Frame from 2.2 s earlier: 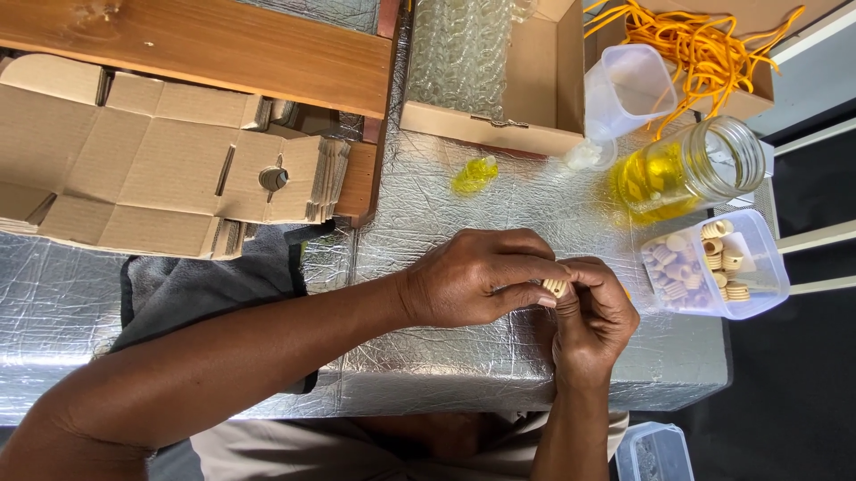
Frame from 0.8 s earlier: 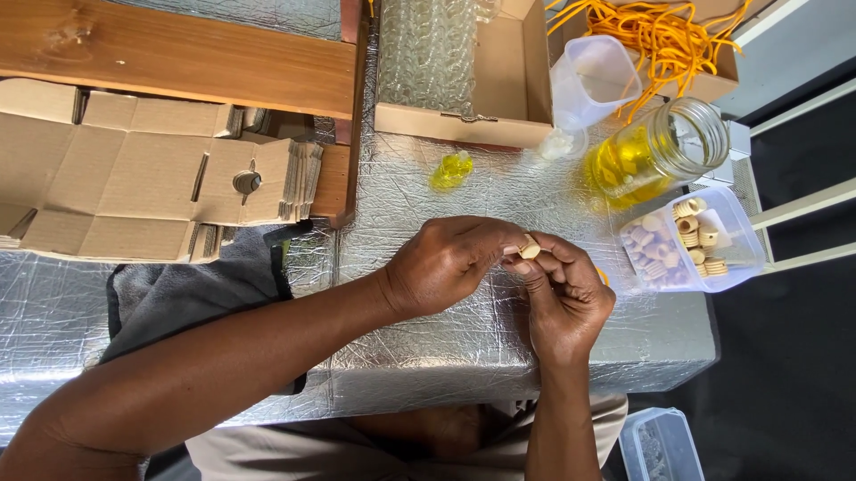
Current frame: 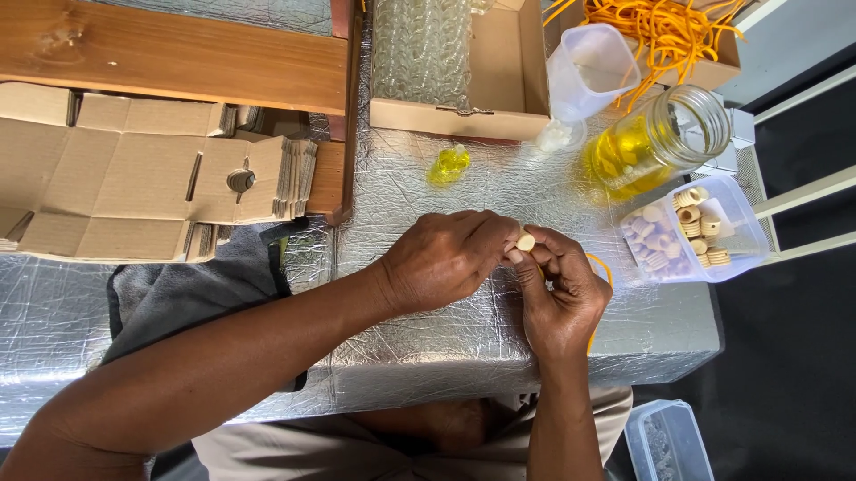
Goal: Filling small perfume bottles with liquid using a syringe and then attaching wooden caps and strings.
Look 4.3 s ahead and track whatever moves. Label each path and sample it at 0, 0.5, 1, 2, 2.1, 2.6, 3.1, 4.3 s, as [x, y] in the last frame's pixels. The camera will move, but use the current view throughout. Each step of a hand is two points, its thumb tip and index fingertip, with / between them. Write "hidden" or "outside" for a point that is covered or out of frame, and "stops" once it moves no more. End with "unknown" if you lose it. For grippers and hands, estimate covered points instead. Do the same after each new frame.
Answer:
ribbed wooden cap: [524, 242] [567, 240] [694, 204] [548, 231] [559, 217] [524, 208] hidden hidden
orange cord: [605, 271] [583, 257] [673, 216] [562, 238] [565, 222] [537, 211] [510, 240] [547, 283]
left hand: [504, 241]/[507, 239] [495, 241]/[495, 232] [488, 241]/[493, 234] [509, 255]/[514, 259] [508, 263]/[513, 269] [509, 230]/[497, 217] [500, 223]/[508, 212] [498, 225]/[496, 227]
right hand: [512, 248]/[526, 227] [565, 244]/[568, 237] [684, 212]/[691, 224] [548, 239]/[551, 226] [556, 223]/[562, 213] [528, 222]/[524, 202] [571, 250]/[565, 234] [620, 331]/[605, 330]

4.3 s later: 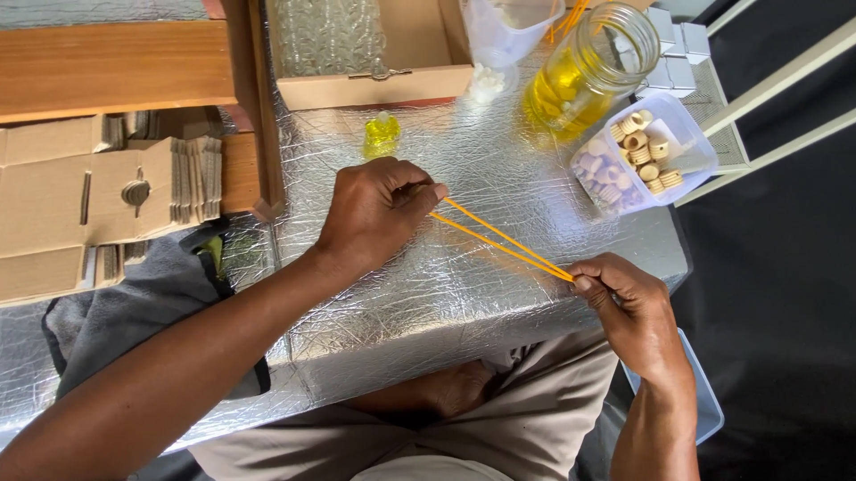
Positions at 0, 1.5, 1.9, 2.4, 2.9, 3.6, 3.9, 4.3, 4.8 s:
orange cord: [498, 239] [370, 218] [366, 215] [366, 215] [365, 216] [364, 218] [363, 219] [363, 217] [455, 196]
left hand: [435, 189]/[434, 192] [476, 262]/[485, 255] [476, 256]/[475, 255] [475, 256]/[474, 255] [474, 255]/[473, 256] [474, 255]/[468, 257] [472, 254]/[464, 258] [472, 245]/[470, 249] [446, 206]/[454, 214]
right hand: [579, 272]/[564, 274] [491, 259]/[486, 257] [678, 176]/[662, 183] [617, 182]/[598, 166] [663, 176]/[659, 182] [670, 192]/[684, 195] [624, 197]/[670, 194] [657, 178]/[648, 184] [487, 157]/[482, 149]

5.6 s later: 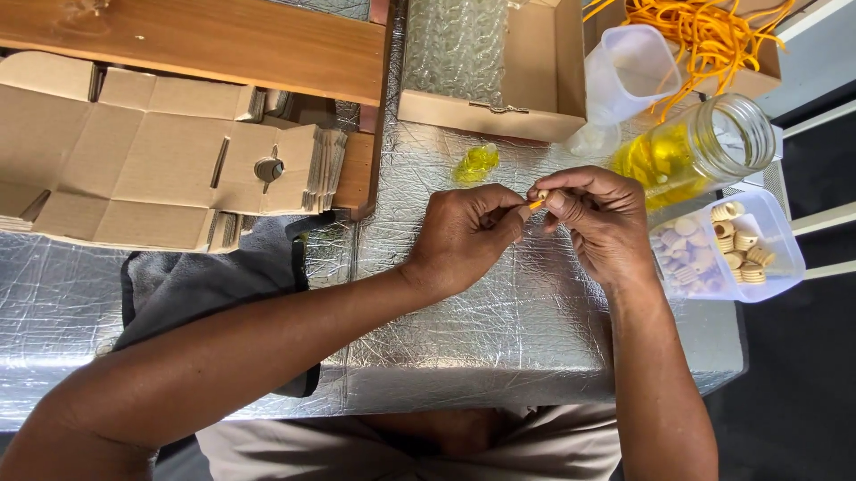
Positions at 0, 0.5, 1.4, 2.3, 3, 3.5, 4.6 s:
orange cord: [534, 204] [533, 205] [502, 247] [606, 244] [584, 259] [527, 193] [559, 206]
left hand: [518, 213]/[531, 216] [519, 210]/[530, 214] [530, 209]/[540, 216] [556, 254]/[553, 254] [551, 258]/[550, 263] [536, 214]/[527, 196] [521, 214]/[540, 192]
right hand: [544, 194]/[543, 183] [540, 200]/[542, 188] [529, 206]/[538, 200] [738, 201]/[728, 206] [687, 226]/[705, 206] [548, 188]/[537, 181] [551, 192]/[548, 196]

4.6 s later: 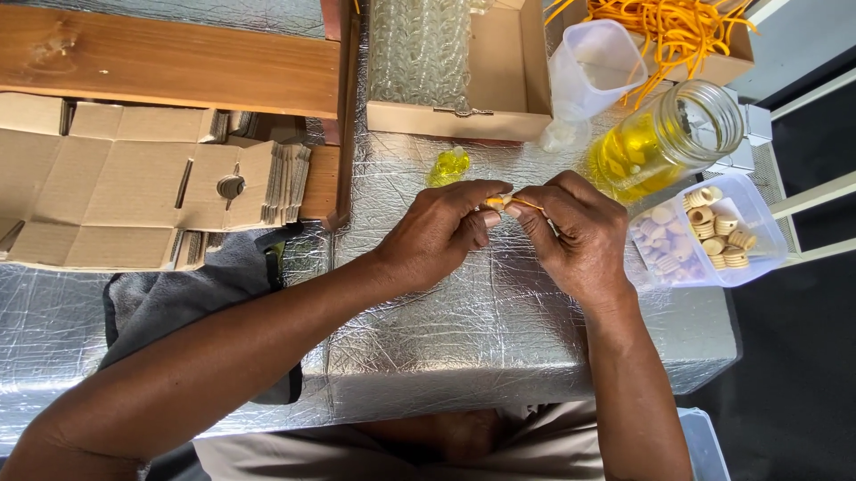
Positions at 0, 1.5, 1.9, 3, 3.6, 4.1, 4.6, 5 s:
ribbed wooden cap: [495, 203] [492, 211] [468, 139] [481, 168] [486, 164] [475, 164] stops
orange cord: [524, 204] [533, 209] [518, 205] [561, 247] [524, 202] [491, 162] [497, 161] [494, 156]
small wooden bead: [507, 200] [511, 207] [482, 131] hidden [497, 157] [494, 163] [489, 157] [490, 156]
small glass bottle of yellow perfume: [448, 167] [448, 167] [446, 164] [460, 180] [459, 176] [452, 174] stops
left hand: [490, 215]/[507, 192] [485, 196]/[471, 153] [457, 175]/[446, 147] [470, 180]/[466, 161] [465, 177]/[464, 159] stops
right hand: [513, 192]/[510, 196] [495, 210]/[490, 195] [481, 150]/[459, 126] [483, 168]/[490, 163] [487, 172]/[488, 162] [473, 169]/[466, 152] [475, 166]/[475, 153] [474, 161]/[476, 152]

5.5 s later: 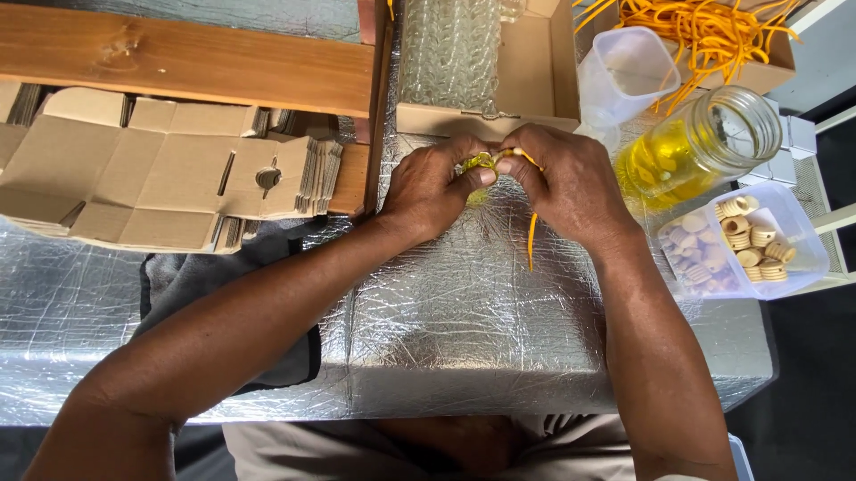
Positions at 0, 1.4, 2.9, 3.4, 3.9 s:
ribbed wooden cap: [503, 158] [506, 158] [507, 137] [499, 157] [496, 151]
orange cord: [532, 220] [539, 167] [519, 130] [527, 134] [534, 137]
right hand: [501, 153]/[504, 148] [496, 155]/[502, 142] [512, 128]/[513, 95] [498, 150]/[514, 162] [552, 113]/[537, 118]

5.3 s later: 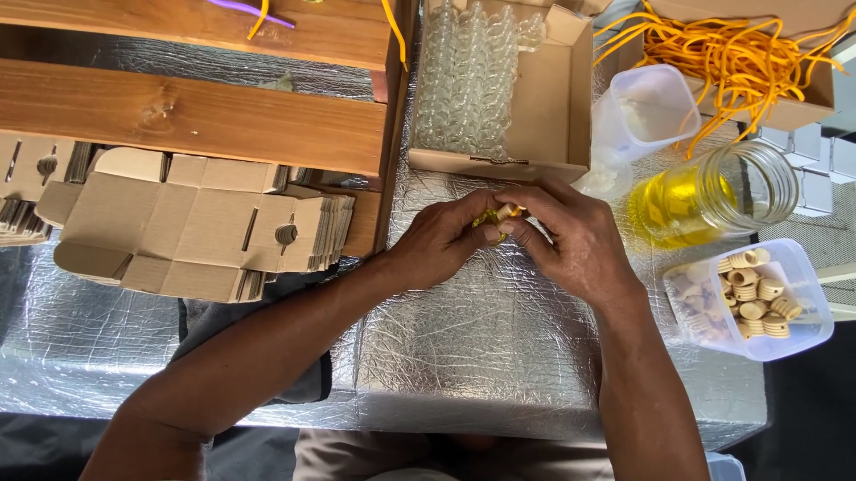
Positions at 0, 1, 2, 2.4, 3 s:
orange cord: [518, 211] [526, 213] [533, 224] [523, 220] [534, 204]
small wooden bead: hidden [529, 210] hidden hidden [509, 207]
small glass bottle of yellow perfume: [487, 219] [486, 217] [472, 228] [471, 236] [477, 217]
left hand: [496, 229]/[503, 219] [498, 228]/[498, 217] [505, 228]/[514, 210] [507, 223]/[517, 217] [497, 222]/[505, 200]
right hand: [500, 212]/[498, 193] [497, 210]/[516, 216] [511, 215]/[509, 204] [532, 202]/[537, 188] [561, 182]/[564, 177]

